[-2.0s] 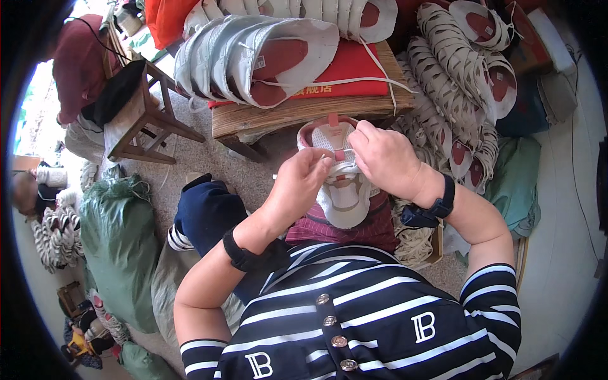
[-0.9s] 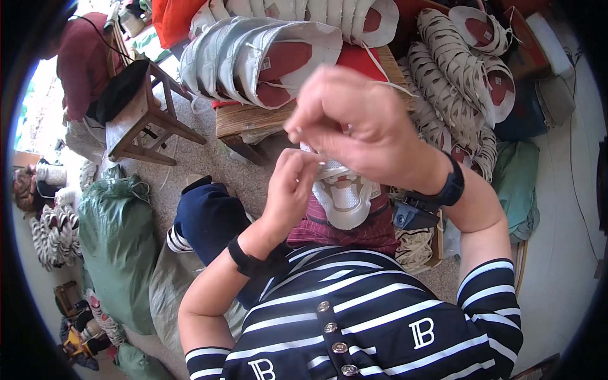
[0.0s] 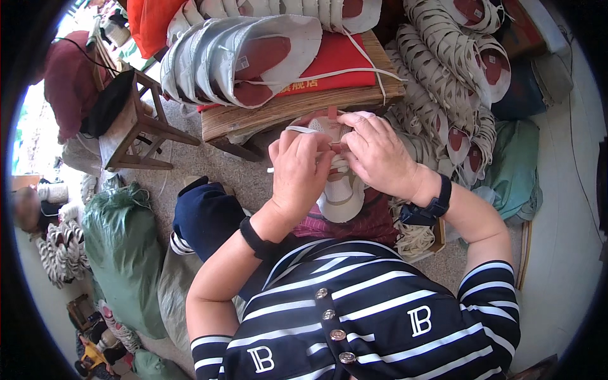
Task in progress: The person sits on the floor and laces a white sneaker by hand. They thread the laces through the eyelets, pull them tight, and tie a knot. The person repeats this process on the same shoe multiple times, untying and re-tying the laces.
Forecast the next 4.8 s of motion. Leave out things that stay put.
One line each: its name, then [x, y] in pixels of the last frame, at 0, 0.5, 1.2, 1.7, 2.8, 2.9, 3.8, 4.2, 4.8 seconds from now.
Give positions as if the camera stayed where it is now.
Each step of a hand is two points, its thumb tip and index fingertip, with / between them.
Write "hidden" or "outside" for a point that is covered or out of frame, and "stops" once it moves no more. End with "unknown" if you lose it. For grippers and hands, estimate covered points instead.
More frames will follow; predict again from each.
white shoelace: [337, 160] [336, 158] [329, 161] [328, 159] [328, 162] [329, 162] [324, 164] stops
left hand: [326, 154]/[326, 145] [323, 158]/[324, 152] [324, 173]/[318, 160] [310, 169]/[306, 163] [271, 200]/[273, 196] [276, 198]/[278, 194] [299, 153]/[298, 146] [208, 171]/[213, 159] [291, 157]/[281, 142]
right hand: [349, 153]/[349, 141] [345, 152]/[349, 139] [350, 144]/[351, 140] [348, 142]/[349, 135] [412, 112]/[412, 110] [424, 108]/[425, 106] [339, 164]/[343, 156] [359, 143]/[356, 147] [342, 155]/[347, 148]

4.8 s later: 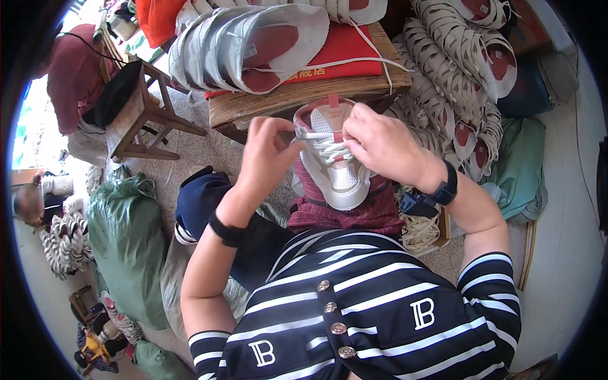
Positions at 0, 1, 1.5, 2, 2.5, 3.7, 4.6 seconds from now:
left hand: [297, 144]/[288, 129] [307, 133]/[289, 127] [303, 157]/[314, 137] [280, 168]/[289, 175] [163, 167]/[164, 155] [297, 143]/[299, 147] [316, 144]/[317, 134]
right hand: [349, 142]/[354, 136] [349, 146]/[352, 135] [343, 137]/[347, 132] [342, 135]/[345, 128] [399, 125]/[398, 123] [360, 131]/[363, 129] [366, 129]/[364, 122]

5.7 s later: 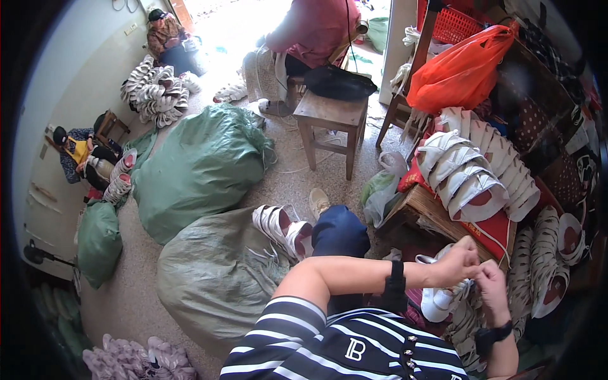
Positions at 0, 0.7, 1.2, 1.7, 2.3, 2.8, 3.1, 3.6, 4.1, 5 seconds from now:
white shoelace: [456, 288] [454, 283] [455, 270] [447, 277] stops
white and pink sneaker upper: [299, 239] [299, 239] hidden hidden hidden hidden hidden hidden hidden [377, 263]
left hand: [476, 270]/[471, 269] [485, 248]/[484, 251] [443, 237]/[443, 240] [432, 243]/[438, 243] [433, 252]/[446, 243] [445, 256]/[454, 245] [439, 254]/[447, 249] [450, 255]/[443, 254] [401, 252]/[396, 253] [386, 256]/[387, 245]
right hand: [478, 269]/[478, 277] [481, 257]/[477, 249] [502, 257]/[497, 257] [469, 280]/[467, 284] [468, 277]/[472, 277] [470, 279]/[470, 271] [471, 281]/[469, 276] [467, 267]/[466, 269] [470, 255]/[471, 251] [468, 260]/[468, 255]

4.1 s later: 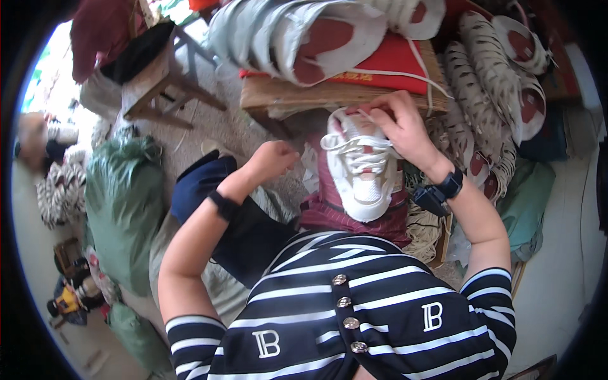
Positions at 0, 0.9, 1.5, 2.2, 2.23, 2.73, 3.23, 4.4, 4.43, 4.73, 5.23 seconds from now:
white and pink sneaker upper: [363, 166] [364, 165] [373, 211] hidden hidden hidden hidden hidden hidden hidden hidden
white and pink sneaker upper: hidden [295, 174] [356, 140] [359, 161] [359, 161] [369, 159] [355, 150] [371, 160] stops
white shoelace: hidden hidden hidden hidden hidden hidden hidden [411, 208] [416, 200] [425, 175] [386, 178]
left hand: [299, 151]/[298, 154] [299, 158]/[294, 147] [343, 74]/[337, 71] [354, 134]/[338, 89] [354, 133]/[338, 88] [367, 125]/[352, 95] [349, 123]/[339, 93] [392, 225]/[403, 207] [385, 219]/[393, 212] [337, 204]/[338, 203] [387, 196]/[382, 197]
right hand: [378, 111]/[377, 105] [381, 117]/[377, 111] [378, 143]/[374, 125] [405, 139]/[405, 127] [410, 132]/[411, 119] [396, 117]/[390, 103] [425, 214]/[423, 221] [440, 204]/[432, 202] [451, 193]/[443, 191] [504, 156]/[503, 155] [394, 184]/[387, 177]

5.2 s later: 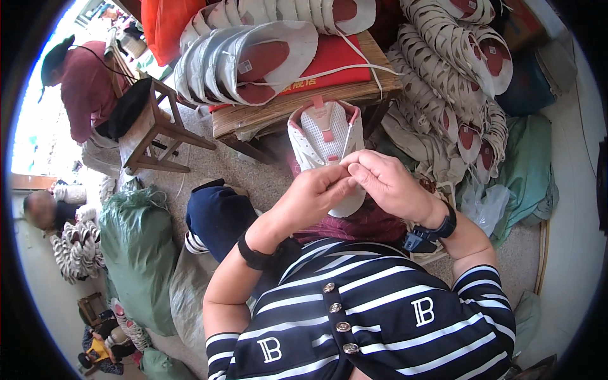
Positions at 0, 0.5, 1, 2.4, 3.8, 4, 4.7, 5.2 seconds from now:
white shoelace: [346, 165] [342, 162] [353, 160] [351, 158] [338, 163] stops
left hand: [352, 182]/[351, 185] [331, 176]/[330, 159] [333, 177]/[334, 160] [335, 180]/[329, 160] [335, 178]/[331, 162] [335, 178]/[330, 160] [337, 179]/[326, 157] [328, 174]/[328, 161]
right hand: [353, 168]/[346, 164] [352, 161]/[352, 158] [350, 161]/[354, 155] [346, 161]/[347, 157] [345, 165]/[347, 158] stops

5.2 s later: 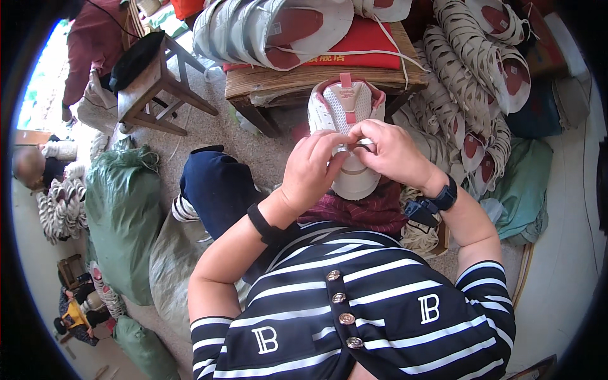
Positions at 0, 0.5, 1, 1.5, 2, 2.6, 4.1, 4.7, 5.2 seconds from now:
white shoelace: [353, 144] [349, 141] [329, 145] [341, 143] [348, 142] [346, 140] [354, 143] [358, 136] [348, 139]
left hand: [342, 154]/[345, 140] [315, 147]/[322, 131] [118, 192]/[118, 187] [117, 200]/[118, 197] [133, 176]/[134, 167] [314, 137]/[315, 140] [324, 148]/[337, 127] [336, 137]/[330, 133] [339, 128]/[331, 129]
right hand: [359, 148]/[354, 139] [362, 149]/[358, 136] [394, 160]/[390, 160] [459, 147]/[454, 143] [494, 176]/[491, 175] [367, 154]/[376, 149] [467, 160]/[465, 157] [372, 142]/[374, 145] [368, 142]/[374, 142]

